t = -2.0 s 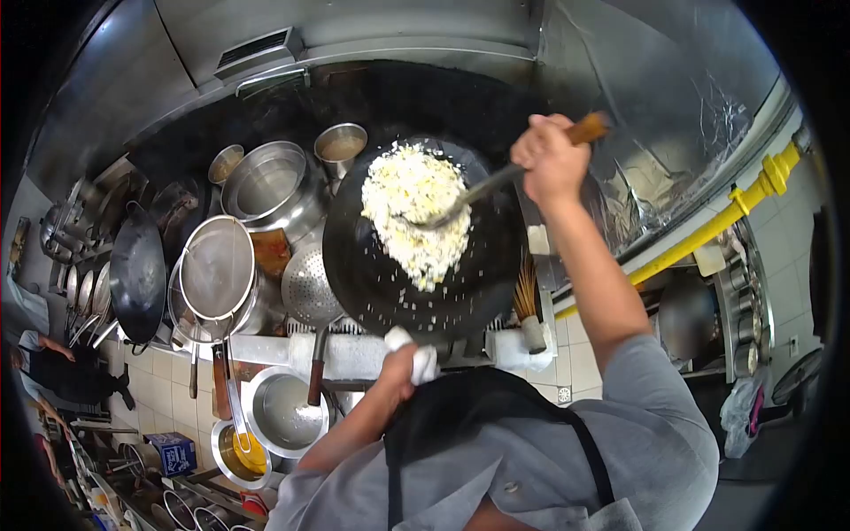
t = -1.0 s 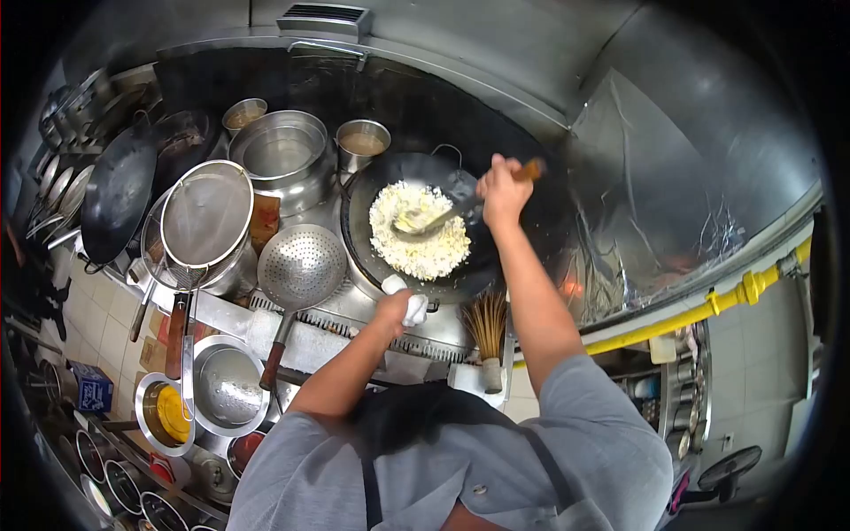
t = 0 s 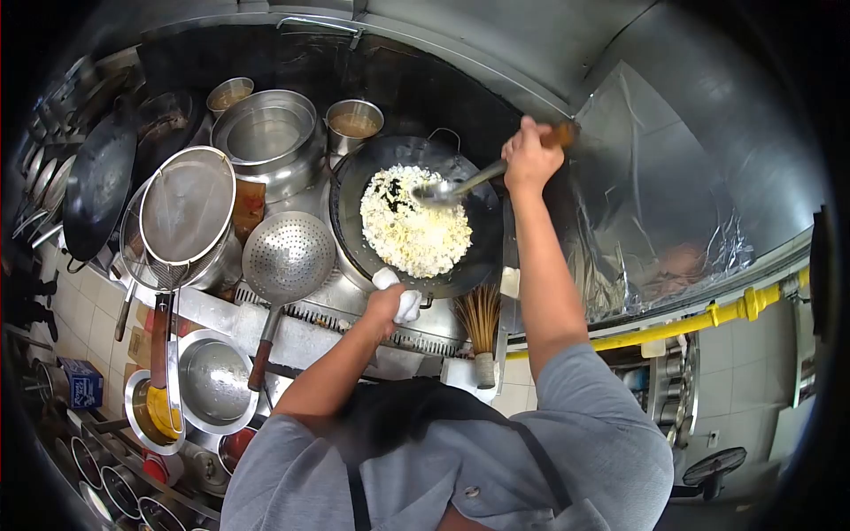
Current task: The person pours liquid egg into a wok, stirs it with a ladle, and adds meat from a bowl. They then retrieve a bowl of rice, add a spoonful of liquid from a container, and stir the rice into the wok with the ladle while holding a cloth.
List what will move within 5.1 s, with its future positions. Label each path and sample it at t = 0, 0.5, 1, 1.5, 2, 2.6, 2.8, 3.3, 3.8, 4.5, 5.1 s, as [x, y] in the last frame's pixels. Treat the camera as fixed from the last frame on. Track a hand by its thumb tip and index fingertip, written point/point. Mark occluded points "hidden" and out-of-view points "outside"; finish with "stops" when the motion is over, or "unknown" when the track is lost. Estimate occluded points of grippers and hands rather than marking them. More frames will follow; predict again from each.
black wok: [418, 218] [418, 218] [418, 218] [420, 217] [429, 247] [424, 257] [425, 249] [415, 263] [425, 230] [419, 261] [427, 230]
steel ladle with wooden handle: [487, 173] [483, 164] [479, 190] [482, 192] [501, 206] [532, 252] [513, 221] [548, 239] [582, 191] [547, 233] [499, 228]
white cloth: [401, 297] [402, 297] [401, 298] [406, 297] [402, 340] [395, 349] [395, 353] [376, 377] [398, 311] [382, 366] [403, 316]
left hand: [404, 284]/[408, 285] [404, 285]/[409, 287] [406, 284]/[411, 287] [410, 282]/[418, 286] [400, 328]/[407, 329] [400, 341]/[406, 341] [398, 334]/[404, 335] [385, 348]/[395, 350] [399, 301]/[407, 304] [390, 346]/[395, 345] [402, 303]/[410, 309]
right hand: [515, 116]/[520, 131] [518, 107]/[518, 123] [505, 136]/[514, 154] [535, 148]/[534, 161] [559, 157]/[562, 173] [587, 197]/[593, 220] [566, 184]/[568, 202] [594, 189]/[598, 211] [655, 150]/[650, 173] [602, 180]/[603, 198] [545, 184]/[549, 205]

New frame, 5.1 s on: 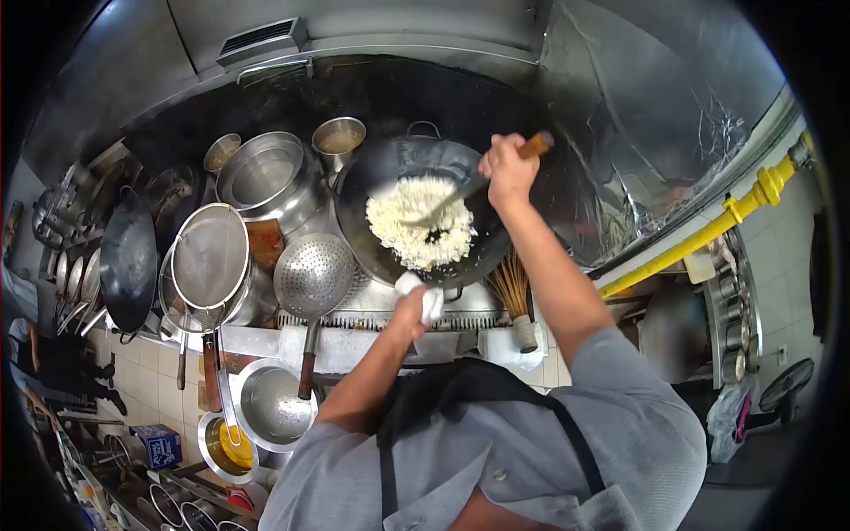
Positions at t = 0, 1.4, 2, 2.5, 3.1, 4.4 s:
black wok: [424, 212] [415, 203] [415, 203] [415, 203] [415, 203] [418, 245]
steel ladle with wooden handle: [470, 187] [436, 165] [444, 152] [470, 177] [470, 162] [510, 185]
white cloth: [425, 299] [419, 279] [418, 280] [419, 280] [419, 282] [418, 352]
left hand: [420, 286]/[430, 290] [418, 267]/[424, 270] [418, 267]/[425, 271] [419, 269]/[423, 270] [419, 268]/[423, 271] [416, 323]/[424, 320]
right hand: [499, 131]/[510, 150] [444, 100]/[457, 112] [450, 89]/[460, 99] [472, 116]/[484, 129] [486, 104]/[494, 118] [543, 116]/[554, 139]

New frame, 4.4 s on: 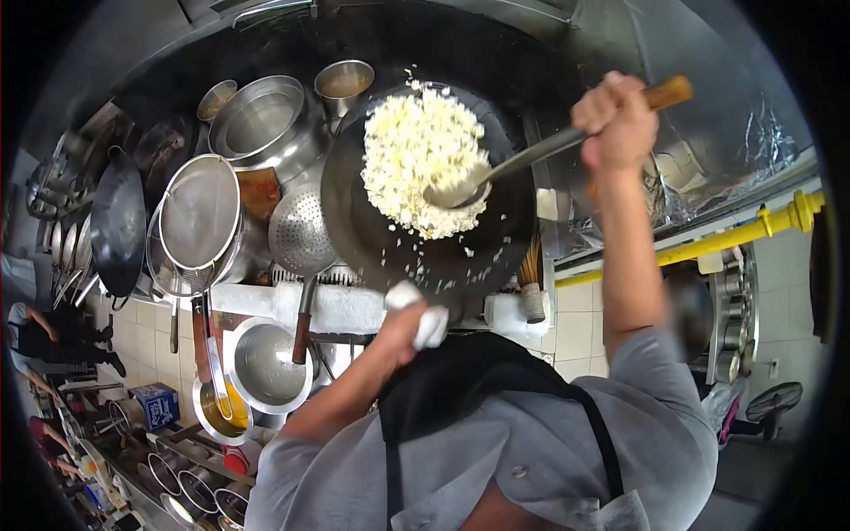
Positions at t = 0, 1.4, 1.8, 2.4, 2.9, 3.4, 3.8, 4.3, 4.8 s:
black wok: [429, 202] [435, 178] [430, 155] stops
steel ladle with wooden handle: [546, 147] [494, 134] [461, 127] [441, 120] [445, 90] [505, 110] [498, 133] [502, 115] [489, 98]
white cloth: [422, 319] [432, 290] [430, 237] stops
left hand: [422, 287]/[430, 284] [433, 266]/[443, 265] [431, 219]/[437, 224] [432, 225]/[441, 229] [432, 226]/[440, 229] stops
right hand: [591, 77]/[602, 104] [541, 80]/[555, 99] [526, 47]/[531, 66] [462, 47]/[476, 59] [471, 24]/[480, 34] [507, 31]/[519, 43] [517, 71]/[530, 85] [524, 65]/[533, 79] [500, 33]/[510, 47]

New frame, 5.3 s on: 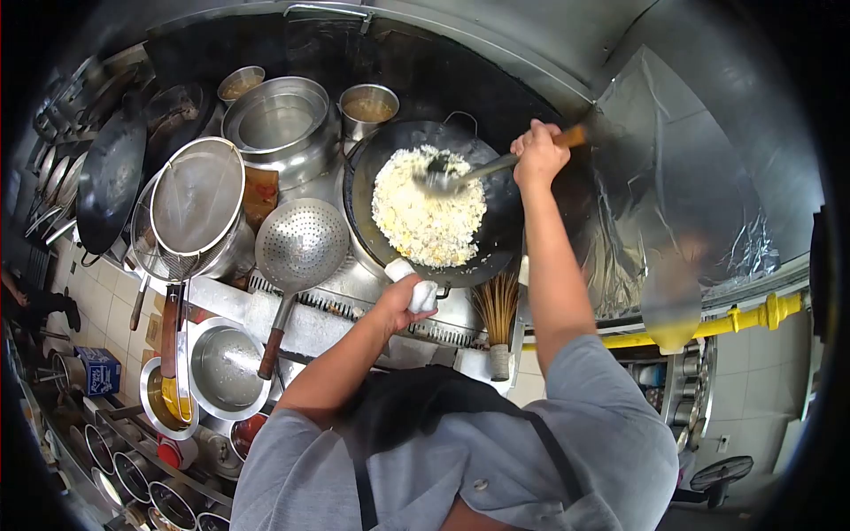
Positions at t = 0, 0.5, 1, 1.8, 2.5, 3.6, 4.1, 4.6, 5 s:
black wok: [437, 203] [438, 232] [443, 238] [449, 228] [439, 250] [430, 211] stops
steel ladle with wooden handle: [497, 163] [534, 202] [548, 243] [525, 245] [547, 245] [486, 185] [471, 159] [506, 195] [506, 206]
white cloth: [417, 288] [427, 314] [412, 337] [417, 317] [396, 350] [380, 327] [371, 337] [380, 334] [380, 339]
left hand: [421, 278]/[428, 280] [429, 295]/[437, 297] [414, 324]/[423, 327] [420, 311]/[427, 315] [408, 327]/[415, 328] [394, 317]/[394, 324] [386, 331]/[386, 332] [396, 331]/[395, 332] [394, 335]/[395, 334]
right hand: [538, 117]/[541, 133] [576, 114]/[578, 128] [599, 182]/[609, 201] [565, 194]/[566, 212] [591, 200]/[597, 221] [522, 122]/[529, 137] [508, 97]/[514, 111] [532, 133]/[541, 148] [532, 153]/[538, 169]

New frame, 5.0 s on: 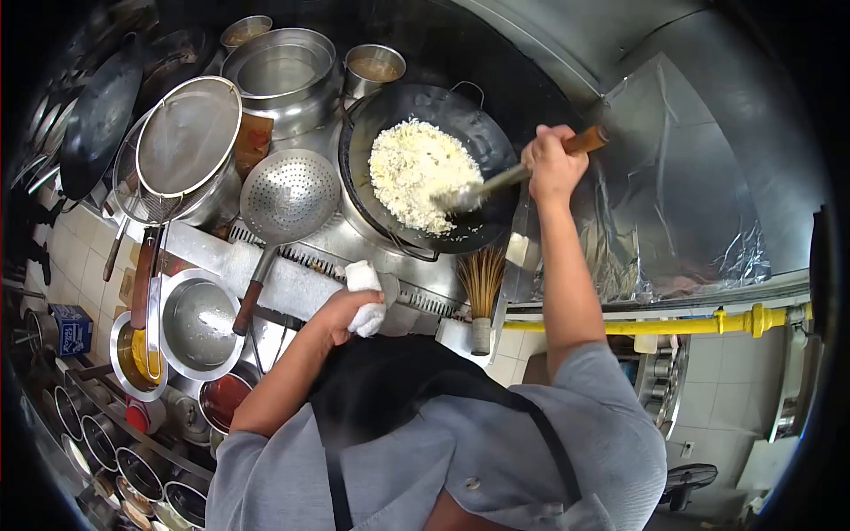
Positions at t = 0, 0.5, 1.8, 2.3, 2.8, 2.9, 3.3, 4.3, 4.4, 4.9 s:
black wok: [434, 169] [434, 169] [439, 178] [427, 200] [441, 182] [430, 209] [439, 198] [436, 172] stops
steel ladle with wooden handle: [515, 173] [497, 165] [529, 169] [527, 259] [476, 239] [490, 238] [493, 280] [484, 209] [460, 213] [475, 183]
white cloth: [365, 299] [360, 301] [414, 267] [378, 315] [403, 267] [394, 325] [416, 280] [346, 301] [348, 302] [350, 280]
left hand: [381, 295]/[381, 295] [376, 298]/[375, 298] [418, 251]/[426, 255] [385, 291]/[390, 287] [403, 259]/[408, 259] [406, 287]/[409, 281] [421, 260]/[430, 267] [355, 287]/[365, 293] [355, 286]/[365, 290] [342, 275]/[376, 266]
right hand: [548, 125]/[553, 141] [546, 111]/[553, 132] [575, 101]/[581, 120] [589, 315]/[556, 282] [491, 288]/[495, 261] [499, 286]/[508, 258] [522, 333]/[525, 298] [487, 227]/[480, 219] [469, 221]/[463, 216] [471, 203]/[470, 199]

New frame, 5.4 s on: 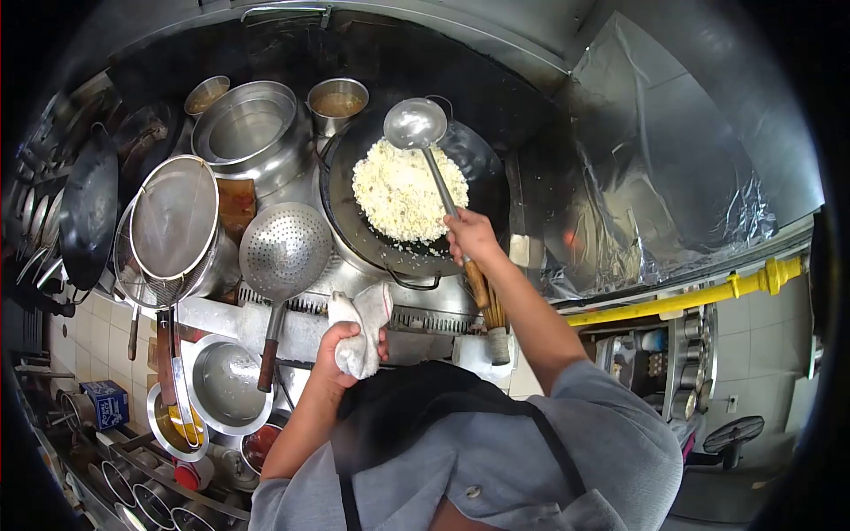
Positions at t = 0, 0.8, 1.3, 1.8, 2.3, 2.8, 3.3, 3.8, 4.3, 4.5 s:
black wok: [418, 195] [418, 195] [418, 195] [418, 195] [420, 196] [421, 204] [423, 230] [423, 208] [419, 213] [421, 191]
steel ladle with wooden handle: [446, 199] [436, 216] [466, 214] [488, 238] [473, 233] [483, 277] [521, 324] [504, 303] [542, 256] [482, 246]
white cloth: [360, 329] [374, 322] [355, 321] [372, 315] [400, 293] [410, 299] [421, 322] [412, 305] [411, 302] [414, 279]
left hand: [353, 325]/[382, 316] [369, 319]/[394, 316] [350, 313]/[375, 312] [373, 298]/[384, 304] [398, 271]/[414, 276] [411, 294]/[420, 297] [424, 300]/[433, 302] [415, 290]/[425, 294] [414, 292]/[422, 294] [415, 266]/[421, 268]
right hand: [442, 218]/[442, 222] [441, 220]/[439, 230] [465, 228]/[463, 233] [492, 246]/[487, 250] [478, 268]/[478, 251] [506, 312]/[503, 280] [552, 364]/[545, 326] [534, 343]/[530, 309] [546, 308]/[548, 281] [485, 263]/[487, 260]

